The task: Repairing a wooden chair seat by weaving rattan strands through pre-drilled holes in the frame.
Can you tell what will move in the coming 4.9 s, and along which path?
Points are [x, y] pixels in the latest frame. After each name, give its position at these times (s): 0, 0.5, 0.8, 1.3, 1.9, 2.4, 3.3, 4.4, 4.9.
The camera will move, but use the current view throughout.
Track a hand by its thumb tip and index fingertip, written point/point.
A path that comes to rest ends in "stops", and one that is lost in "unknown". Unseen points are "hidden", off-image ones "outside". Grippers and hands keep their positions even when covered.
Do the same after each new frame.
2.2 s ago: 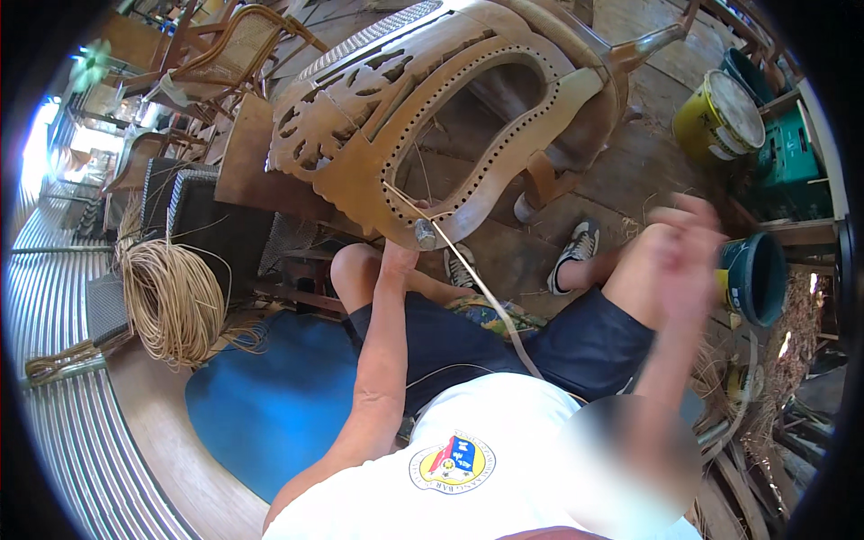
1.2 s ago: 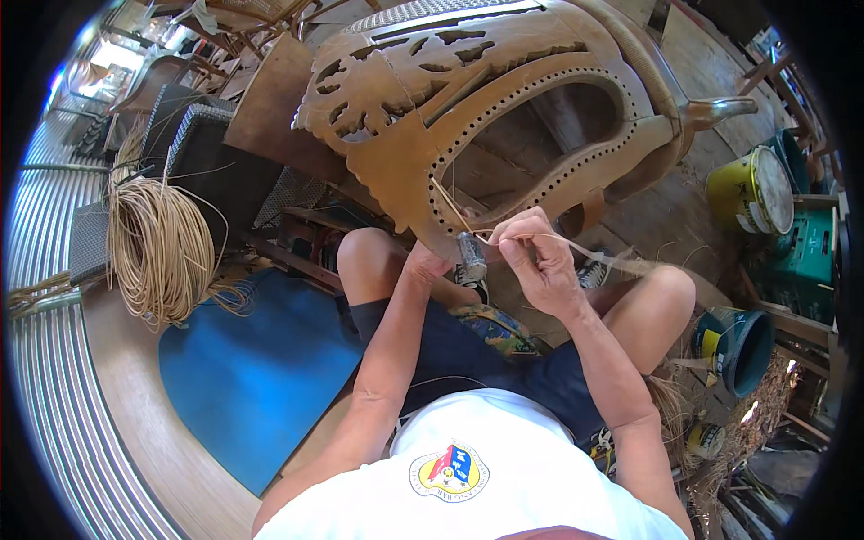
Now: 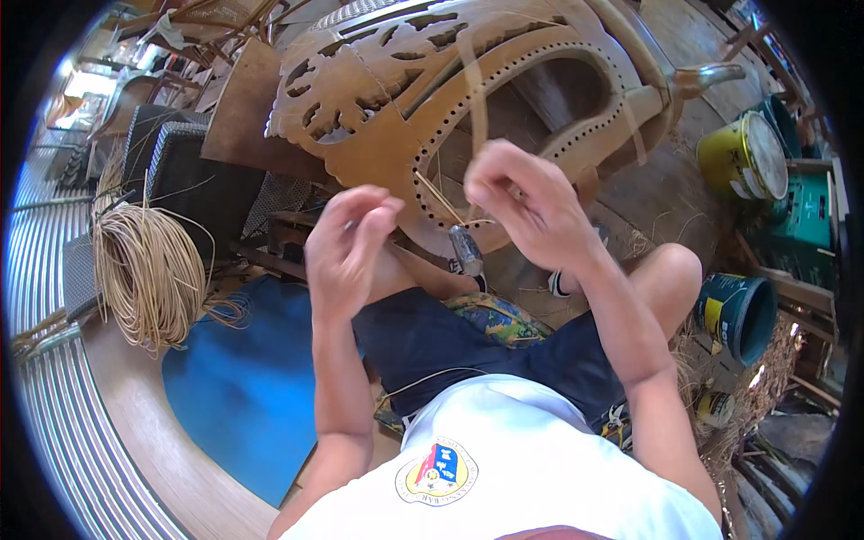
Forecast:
long rattan strand: [478, 115] [366, 116] [391, 176] [349, 166] [342, 196] [274, 142] [342, 95] [437, 91] [487, 63]
small blue cloth: hidden hidden [642, 343] [642, 343] hidden hidden [749, 277] [443, 145] [754, 248]
left hand: [377, 212]/[378, 200] [435, 189]/[434, 189] [401, 160]/[406, 159] [356, 128]/[352, 127] [357, 144]/[357, 142] [377, 138]/[368, 138] [395, 122]/[385, 123] [368, 137]/[368, 120] [452, 170]/[455, 176]
right hand: [479, 189]/[486, 186] [438, 138]/[439, 129] [727, 254]/[723, 253] [678, 407]/[674, 407] [614, 324]/[625, 320] [651, 336]/[657, 334] [749, 297]/[759, 284] [432, 152]/[440, 136] unknown

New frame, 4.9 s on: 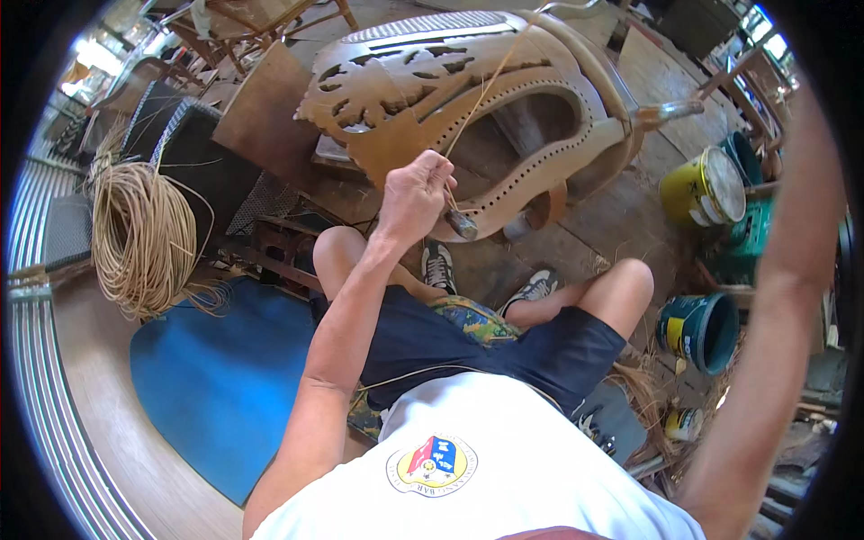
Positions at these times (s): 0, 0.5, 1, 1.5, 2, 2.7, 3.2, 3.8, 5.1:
long rattan strand: [483, 92] [377, 82] [380, 155] [406, 99] [432, 127] [417, 98] [401, 96] [386, 100] [372, 174]
small blue cloth: [699, 229] [794, 300] [608, 352] hidden hidden hidden hidden hidden hidden
left hand: [450, 168]/[452, 175] [404, 134]/[403, 136] [362, 115]/[368, 112] [393, 123]/[392, 122] [398, 130]/[396, 124] [411, 121]/[421, 101] [418, 124]/[419, 122] [404, 128]/[405, 125] [372, 132]/[374, 126]

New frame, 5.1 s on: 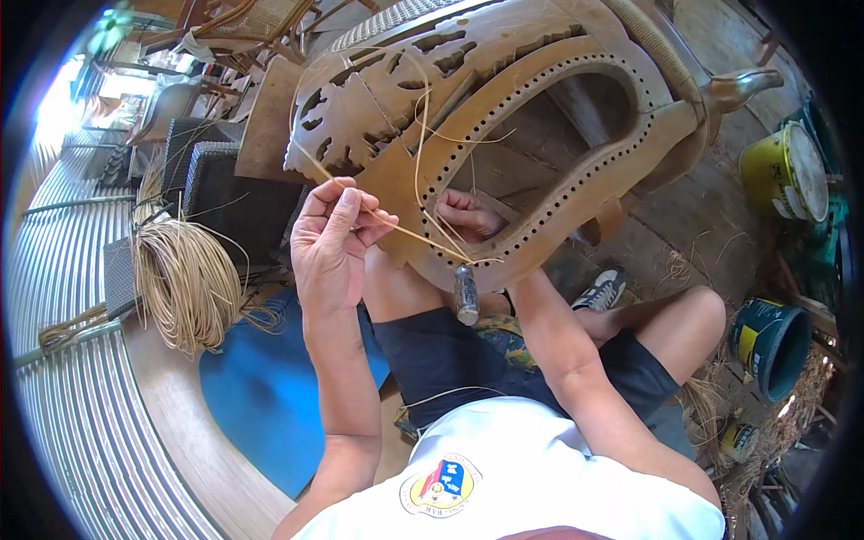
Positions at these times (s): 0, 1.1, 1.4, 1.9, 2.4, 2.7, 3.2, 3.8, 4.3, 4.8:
long rattan strand: [378, 217] [427, 230] [447, 236] [446, 237] [446, 234] [452, 230] [525, 303] [581, 351] [605, 385] [562, 310]
left hand: [346, 194]/[351, 181] [397, 222]/[394, 218] [421, 223]/[404, 215] [422, 214]/[398, 210] [408, 250]/[402, 240] [409, 237]/[415, 218] [441, 272]/[434, 254] [428, 226]/[446, 212] [446, 241]/[447, 217] [455, 245]/[459, 225]
right hand: [444, 211]/[438, 217] [478, 216]/[478, 215] [480, 229]/[482, 224] [437, 211]/[424, 208] [440, 212]/[440, 219] [473, 243]/[475, 247] [541, 322]/[542, 327] [651, 432]/[652, 437] [703, 521]/[696, 512] [607, 336]/[607, 329]

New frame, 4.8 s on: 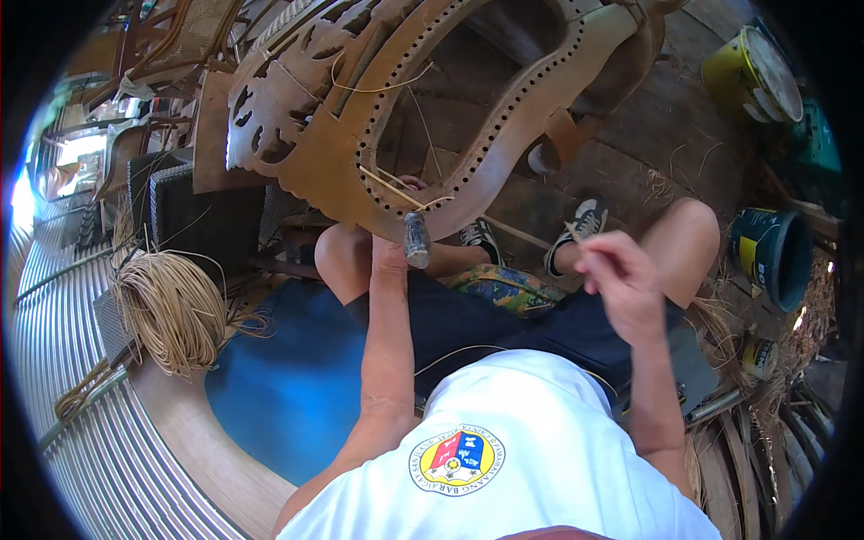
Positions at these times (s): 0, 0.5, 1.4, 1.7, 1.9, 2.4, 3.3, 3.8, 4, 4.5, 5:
long rattan strand: [533, 239] [492, 250] [483, 249] [470, 242] [468, 238] [469, 240] [468, 247] [470, 238] [471, 241] stops
right hand: [590, 257]/[587, 250] [472, 219]/[461, 212] [457, 231]/[442, 222] [455, 239]/[445, 228] [447, 231]/[442, 227] [445, 212]/[438, 204] [452, 208]/[435, 196] [444, 210]/[436, 193] [448, 205]/[440, 189] [453, 203]/[432, 187] [457, 207]/[428, 191]

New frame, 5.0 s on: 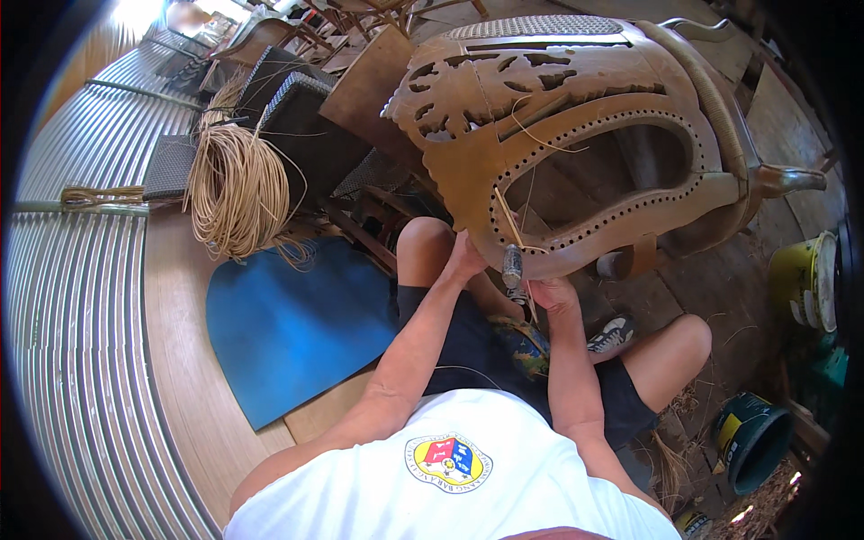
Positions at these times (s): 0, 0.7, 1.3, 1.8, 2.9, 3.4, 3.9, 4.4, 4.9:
left hand: [508, 243]/[509, 220] [505, 241]/[506, 225] [505, 245]/[505, 223] [509, 245]/[509, 221] [501, 239]/[503, 225] [501, 241]/[501, 228] [504, 239]/[505, 219] [498, 226]/[505, 212] [494, 221]/[507, 211]

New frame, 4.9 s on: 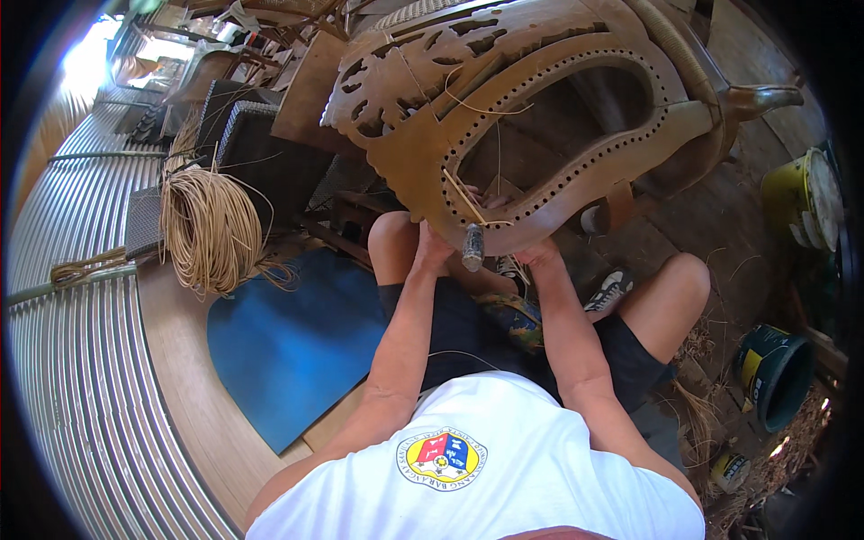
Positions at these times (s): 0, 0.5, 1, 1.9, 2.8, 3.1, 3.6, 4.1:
long rattan strand: [520, 273] [515, 268] [518, 273] [511, 285] [510, 279] [508, 282] [493, 230] [616, 361]
left hand: [457, 201]/[470, 188] [472, 215]/[469, 192] [473, 221]/[473, 201] [477, 224]/[480, 206] [472, 227]/[471, 212] [480, 226]/[482, 212] [484, 221]/[487, 209] [480, 216]/[479, 199]
right hand: [505, 220]/[489, 208] [516, 233]/[497, 210] [503, 235]/[497, 220] [534, 207]/[504, 202] [523, 261]/[523, 248] [511, 254]/[501, 233] [508, 235]/[507, 231] unknown

